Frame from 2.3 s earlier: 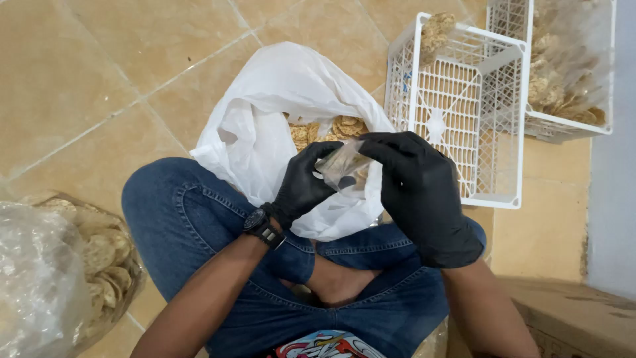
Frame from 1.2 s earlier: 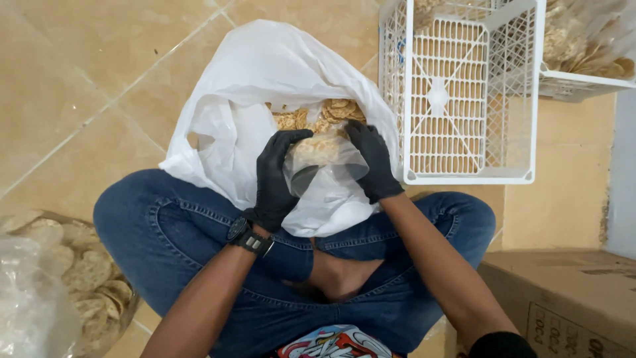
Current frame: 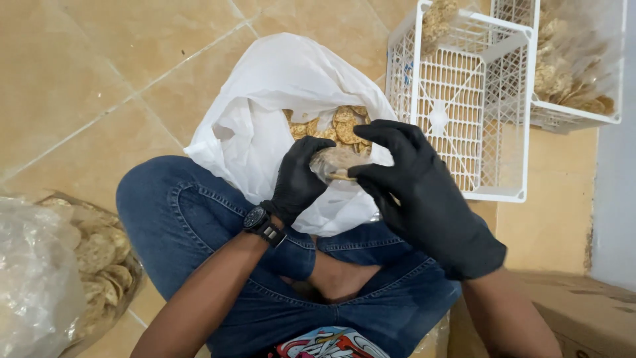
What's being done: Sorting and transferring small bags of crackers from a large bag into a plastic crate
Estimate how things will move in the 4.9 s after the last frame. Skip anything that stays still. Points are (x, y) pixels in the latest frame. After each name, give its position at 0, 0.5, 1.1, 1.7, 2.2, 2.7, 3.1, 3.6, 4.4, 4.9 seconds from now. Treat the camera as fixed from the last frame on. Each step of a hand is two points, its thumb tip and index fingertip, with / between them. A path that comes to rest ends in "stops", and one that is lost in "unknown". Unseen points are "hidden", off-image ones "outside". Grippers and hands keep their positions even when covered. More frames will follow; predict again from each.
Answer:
small clear bag of crackers: (336, 164) (334, 159) (324, 153) (331, 157) (331, 163) (335, 162) (334, 159) (332, 155) (324, 144) (330, 151)
round golden cracker: (344, 176) (339, 163) hidden hidden hidden hidden hidden hidden hidden hidden
round golden cracker: hidden hidden hidden hidden hidden (354, 187) (343, 167) hidden hidden hidden
left hand: (335, 168)/(333, 147) (332, 165)/(331, 147) (334, 155)/(322, 135) (335, 161)/(327, 138) (330, 162)/(324, 137) (330, 164)/(330, 141) (329, 165)/(332, 145) (334, 159)/(327, 137) (324, 149)/(317, 126) (336, 152)/(324, 129)
right hand: (360, 175)/(353, 171) (363, 164)/(347, 145) (353, 133)/(348, 131) (364, 144)/(368, 138) (369, 180)/(370, 161) (377, 190)/(367, 152) (366, 162)/(350, 131) (413, 134)/(412, 118) (347, 128)/(352, 129) (409, 129)/(416, 113)

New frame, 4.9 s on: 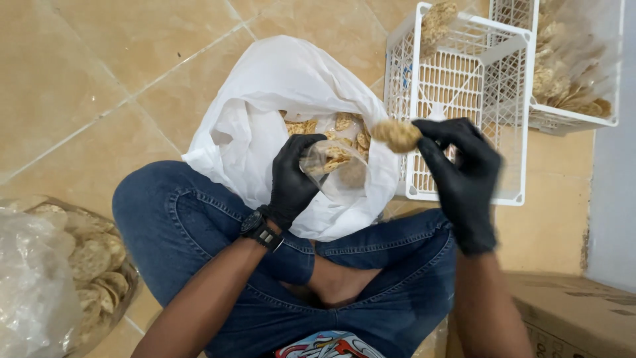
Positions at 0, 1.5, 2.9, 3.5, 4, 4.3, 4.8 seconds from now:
small clear bag of crackers: (330, 159) (330, 164) (330, 157) (329, 165) (329, 167) (334, 160) (343, 155)
round golden cracker: (396, 134) (337, 168) hidden hidden hidden hidden hidden
left hand: (336, 160)/(324, 138) (327, 167)/(330, 147) (337, 156)/(324, 138) (334, 165)/(328, 144) (336, 167)/(330, 145) (330, 164)/(328, 143) (340, 170)/(332, 149)
right hand: (410, 140)/(418, 124) (356, 171)/(346, 170) (371, 178)/(368, 171) (359, 163)/(361, 160) (346, 160)/(348, 156) (358, 158)/(349, 144) (381, 145)/(369, 142)

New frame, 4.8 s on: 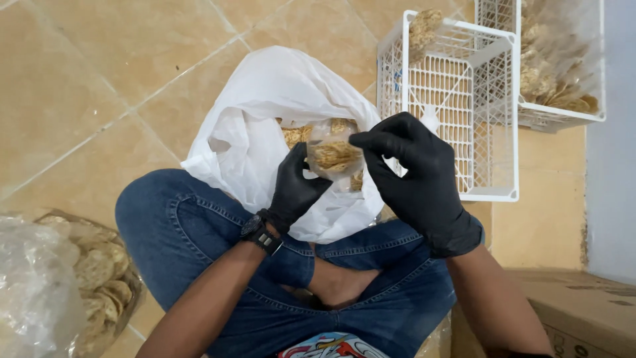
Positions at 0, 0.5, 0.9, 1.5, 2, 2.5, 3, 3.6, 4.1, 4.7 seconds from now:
small clear bag of crackers: (334, 155) (364, 162) (511, 122) (481, 60) (451, 52) (454, 48) (449, 49) hidden hidden hidden
left hand: (333, 171)/(325, 151) (370, 184)/(350, 140) (484, 153)/(484, 102) (481, 39)/(482, 42) (467, 17)/(467, 18) (460, 15)/(467, 21) (471, 16)/(462, 7) (388, 130)/(387, 116) (319, 189)/(317, 180) (325, 192)/(322, 184)
right hand: (368, 143)/(355, 140) (413, 150)/(398, 142) (550, 118)/(546, 109) (519, 45)/(517, 35) (435, 71)/(460, 61) (435, 62)/(468, 56) (430, 71)/(466, 60) (486, 120)/(495, 111) (381, 214)/(386, 210) (372, 210)/(378, 212)

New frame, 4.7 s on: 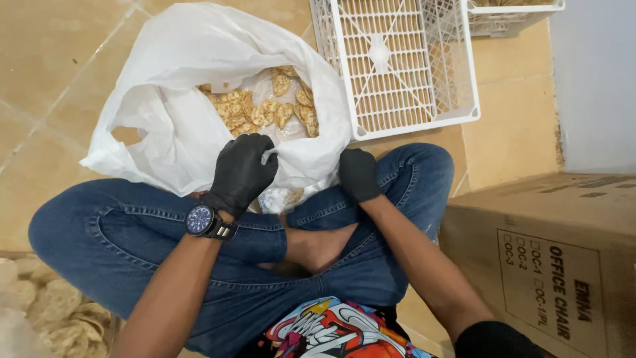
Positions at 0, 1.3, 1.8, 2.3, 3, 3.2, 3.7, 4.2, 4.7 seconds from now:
small clear plastic bag: hidden (349, 185) (331, 183) (307, 187) (305, 179) (306, 169) (295, 161) (284, 153) (293, 162)
round golden cracker: hidden hidden hidden hidden hidden hidden hidden (347, 118) (295, 158)
left hand: (276, 158)/(270, 150) (311, 161)/(304, 144) (315, 177)/(316, 187) (305, 160)/(308, 165) (311, 177)/(304, 167) (309, 180)/(290, 168) (286, 159)/(274, 156) (289, 153)/(264, 159) (307, 165)/(289, 157)
right hand: (340, 163)/(346, 163) (374, 184)/(378, 179) (337, 181)/(345, 149) (318, 156)/(325, 154) (312, 164)/(327, 155) (331, 129)/(316, 127) (301, 97)/(303, 99) (370, 109)/(371, 106) (297, 150)/(297, 147)

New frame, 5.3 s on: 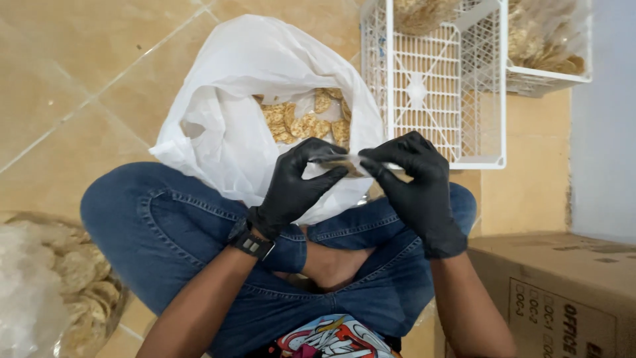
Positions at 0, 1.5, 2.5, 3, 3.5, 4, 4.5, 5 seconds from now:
small clear plastic bag: (343, 166) (329, 153) (328, 147) (328, 152) (327, 154) (325, 155) (326, 154) (332, 159)
round golden cracker: hidden hidden (346, 127) (364, 142) (399, 131) (379, 119) (384, 134) (366, 130)
left hand: (351, 166)/(341, 157) (332, 155)/(320, 151) (332, 154)/(327, 152) (336, 160)/(322, 153) (327, 151)/(334, 149) (334, 158)/(329, 153) (338, 160)/(326, 160) (342, 160)/(336, 166)
right hand: (364, 164)/(365, 154) (371, 129)/(359, 120) (359, 135)/(362, 134) (374, 143)/(373, 134) (417, 139)/(424, 124) (402, 120)/(401, 113) (408, 136)/(407, 129) (391, 131)/(390, 125)

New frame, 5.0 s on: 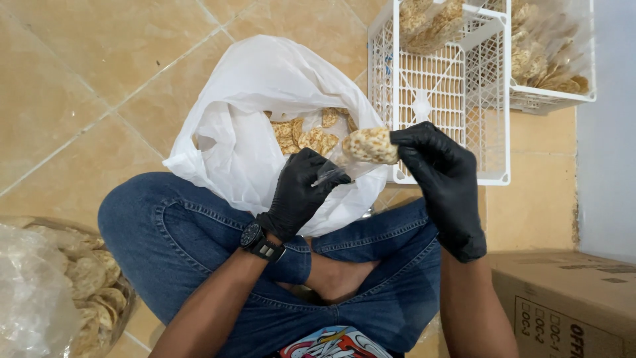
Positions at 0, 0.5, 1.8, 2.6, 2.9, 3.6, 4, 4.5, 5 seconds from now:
small clear plastic bag: (338, 172) (339, 174) (345, 158) (337, 163) (335, 163) (343, 164) (335, 163) (333, 155) (335, 151)
round golden cracker: (371, 146) (361, 154) (349, 172) hidden hidden hidden hidden hidden hidden
round golden cracker: hidden hidden hidden hidden (368, 145) (353, 157) (344, 154) (334, 151) (336, 143)
left hand: (347, 173)/(341, 179) (347, 176)/(342, 173) (336, 158)/(335, 146) (331, 159)/(330, 156) (336, 161)/(329, 155) (333, 160)/(333, 156) (325, 155)/(334, 149) (319, 144)/(330, 142) (339, 164)/(320, 130)
right hand: (395, 147)/(394, 142) (380, 150)/(375, 145) (359, 138)/(358, 134) (345, 164)/(349, 159) (383, 148)/(392, 148) (369, 159)/(377, 158) (334, 151)/(339, 149) (355, 151)/(356, 145) (362, 146)/(362, 146)

